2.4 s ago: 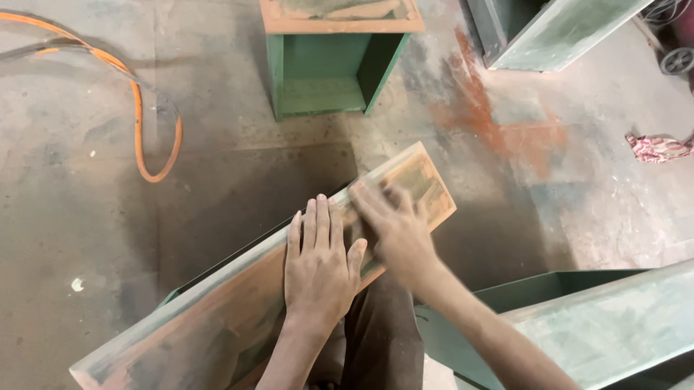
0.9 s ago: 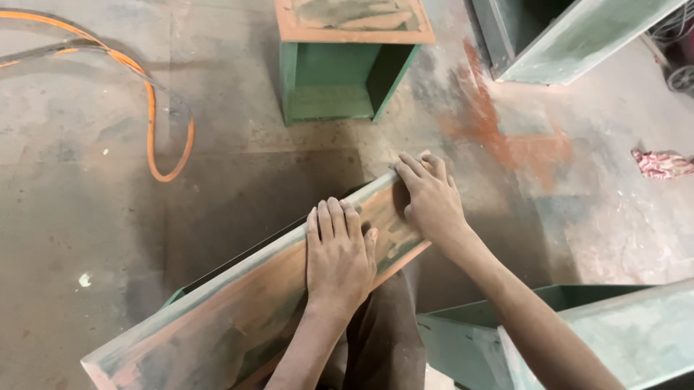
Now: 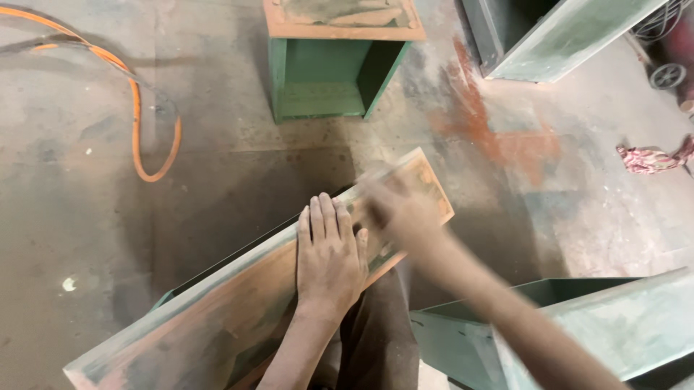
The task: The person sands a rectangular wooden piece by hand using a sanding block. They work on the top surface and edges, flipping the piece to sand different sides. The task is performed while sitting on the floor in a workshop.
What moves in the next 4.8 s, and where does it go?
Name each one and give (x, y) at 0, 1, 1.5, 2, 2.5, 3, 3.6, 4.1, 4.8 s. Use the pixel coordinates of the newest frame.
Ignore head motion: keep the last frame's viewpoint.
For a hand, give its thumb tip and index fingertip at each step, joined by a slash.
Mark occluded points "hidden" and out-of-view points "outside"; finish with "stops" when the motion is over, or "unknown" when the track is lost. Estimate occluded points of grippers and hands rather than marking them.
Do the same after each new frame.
long green wooden drawer with orange front: (266, 292) (267, 294) (271, 280) (276, 275) (265, 300) (246, 299) (239, 302) (257, 289) (218, 289)
small dark sanding block: hidden (383, 201) (415, 148) (372, 188) (315, 194) hidden hidden hidden hidden
left hand: (364, 231)/(333, 200) (367, 238)/(337, 200) (371, 234)/(341, 197) (338, 220)/(329, 184) (298, 236)/(280, 192) (147, 330)/(125, 305) (130, 340)/(118, 313) (127, 335)/(112, 304) (49, 337)/outside
right hand: (379, 218)/(371, 177) (402, 202)/(388, 163) (421, 167)/(407, 138) (374, 201)/(352, 169) (326, 202)/(314, 192) (327, 184)/(337, 178) (319, 190)/(321, 174) (342, 184)/(352, 169) (261, 217)/(259, 186)

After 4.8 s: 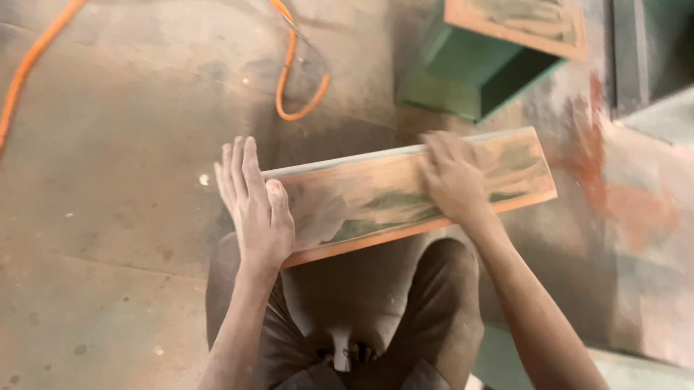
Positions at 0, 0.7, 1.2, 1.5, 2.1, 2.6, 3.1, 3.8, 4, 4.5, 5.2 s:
long green wooden drawer with orange front: (390, 197) (403, 194) (396, 184) (395, 194) (290, 162) (292, 158) (288, 158) (290, 149) (292, 150) (298, 147) (302, 153)
small dark sanding block: hidden hidden hidden hidden (453, 148) (460, 182) (450, 151) (450, 180) (454, 183) (456, 189) (455, 138)
left hand: (274, 181)/(248, 142) (226, 203)/(262, 193) (217, 196)/(241, 200) (233, 193)/(249, 208) (198, 111)/(157, 102) (434, 169)/(428, 133) (433, 168)/(426, 132) (433, 166)/(428, 130) (435, 167)/(429, 131) (436, 166)/(434, 130) (438, 175)/(438, 136)
right hand: (420, 161)/(424, 136) (398, 151)/(406, 123) (336, 168)/(335, 144) (497, 131)/(515, 123) (441, 162)/(464, 143) (463, 192)/(466, 186) (441, 166)/(446, 153) (442, 186)/(457, 176) (444, 203)/(463, 181) (447, 203)/(460, 182) (443, 158)/(461, 138)

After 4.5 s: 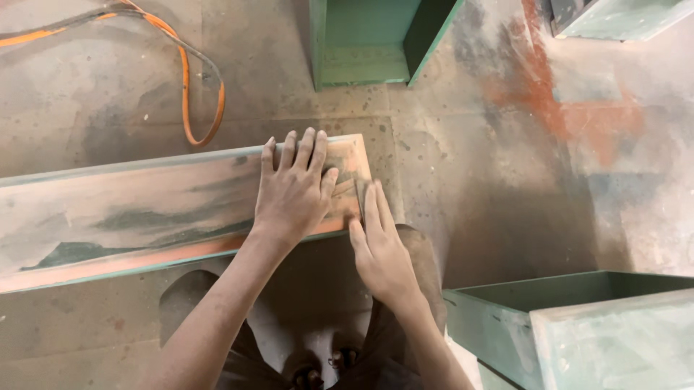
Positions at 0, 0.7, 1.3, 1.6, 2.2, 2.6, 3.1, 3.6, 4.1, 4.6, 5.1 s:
long green wooden drawer with orange front: (157, 214) (162, 220) (169, 209) (174, 207) (172, 218) (170, 215) (163, 214) (172, 211) (176, 203) (179, 209) (177, 210)
small dark sanding block: (361, 193) (351, 133) (369, 194) (371, 195) (374, 197) (376, 199) (373, 199) (371, 200) (375, 198) (372, 181) (367, 135)
left hand: (333, 174)/(318, 135) (338, 183)/(324, 140) (340, 178)/(325, 135) (344, 179)/(329, 137) (341, 184)/(331, 141) (342, 183)/(330, 141) (339, 182)/(328, 140) (344, 179)/(332, 136) (344, 176)/(332, 134) (346, 173)/(333, 133) (345, 180)/(335, 140)
right hand: (353, 213)/(366, 182) (343, 160)/(360, 130) (356, 209)/(376, 176) (346, 173)/(358, 141) (345, 187)/(366, 167) (357, 222)/(357, 197) (346, 195)/(370, 167) (381, 213)/(380, 189) (364, 213)/(381, 175) (359, 199)/(374, 166) (349, 160)/(351, 148)

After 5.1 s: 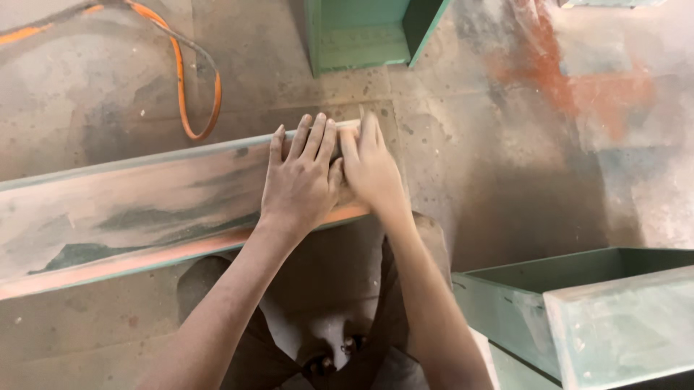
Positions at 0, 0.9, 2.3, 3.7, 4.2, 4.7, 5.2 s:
small dark sanding block: (362, 119) (358, 106) (357, 100) (380, 173) (374, 170) (369, 174) (380, 247)
left hand: (341, 166)/(328, 125) (341, 160)/(328, 121) (334, 155)/(327, 121) (337, 149)/(325, 112) (337, 149)/(328, 113) (339, 151)/(329, 114) (349, 177)/(357, 140)
right hand: (344, 145)/(346, 133) (353, 115)/(364, 92) (341, 137)/(342, 118) (360, 187)/(378, 182) (351, 184)/(378, 158) (351, 195)/(381, 161) (397, 262)/(390, 228)

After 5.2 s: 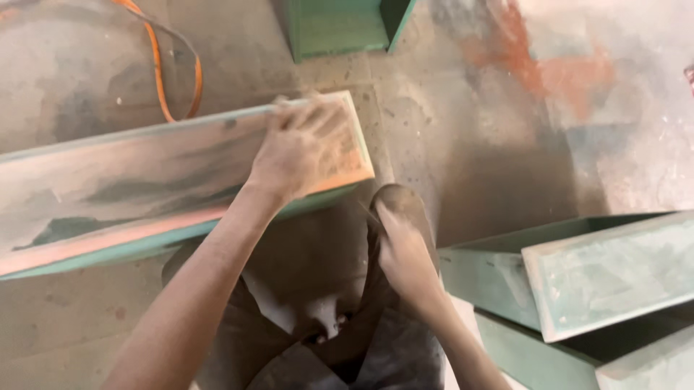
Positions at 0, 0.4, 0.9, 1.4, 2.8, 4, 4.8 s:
long green wooden drawer with orange front: (163, 182) (167, 188) (181, 187) (180, 183) (183, 185) (174, 177) (173, 178)
small dark sanding block: (371, 217) (374, 181) (367, 160) (384, 184) (377, 179) hidden (350, 83)
left hand: (339, 150)/(345, 115) (358, 161)/(369, 141) (362, 152)/(371, 125) (360, 147)/(364, 121) (364, 147)/(368, 123) (323, 92)/(310, 95) (325, 97)/(312, 98)
right hand: (387, 230)/(380, 199) (384, 214)/(385, 163) (369, 193)/(379, 127) (388, 227)/(400, 168) (376, 229)/(387, 165) (347, 160)/(355, 123) (350, 98)/(357, 74)

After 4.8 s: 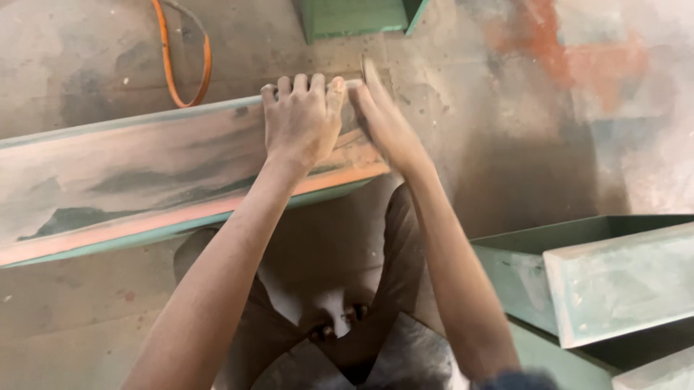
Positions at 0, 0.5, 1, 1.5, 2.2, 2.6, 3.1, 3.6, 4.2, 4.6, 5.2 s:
long green wooden drawer with orange front: (173, 171) (171, 173) (170, 172) (161, 181) (188, 167) (191, 153) (259, 172) (309, 147) (256, 184) (257, 182) (255, 165)
small dark sanding block: (364, 74) (386, 135) (387, 175) (386, 193) (400, 171) outside outside (369, 167) (307, 195) (303, 183) hidden
left hand: (337, 88)/(322, 88) (342, 90)/(324, 88) (341, 92)/(319, 85) (340, 94)/(320, 88) outside (46, 246)/(35, 266) (222, 282)/(200, 292) (260, 250)/(250, 259) (257, 237)/(194, 205) (244, 112)/(207, 76) (233, 65)/(204, 26)
right hand: (363, 91)/(371, 64) (411, 120)/(381, 102) (423, 153)/(384, 134) (379, 211)/(388, 165) (394, 170)/(391, 158) outside outside (366, 184)/(344, 173) (307, 216)/(317, 183) (305, 208)/(309, 176) (259, 23)/outside

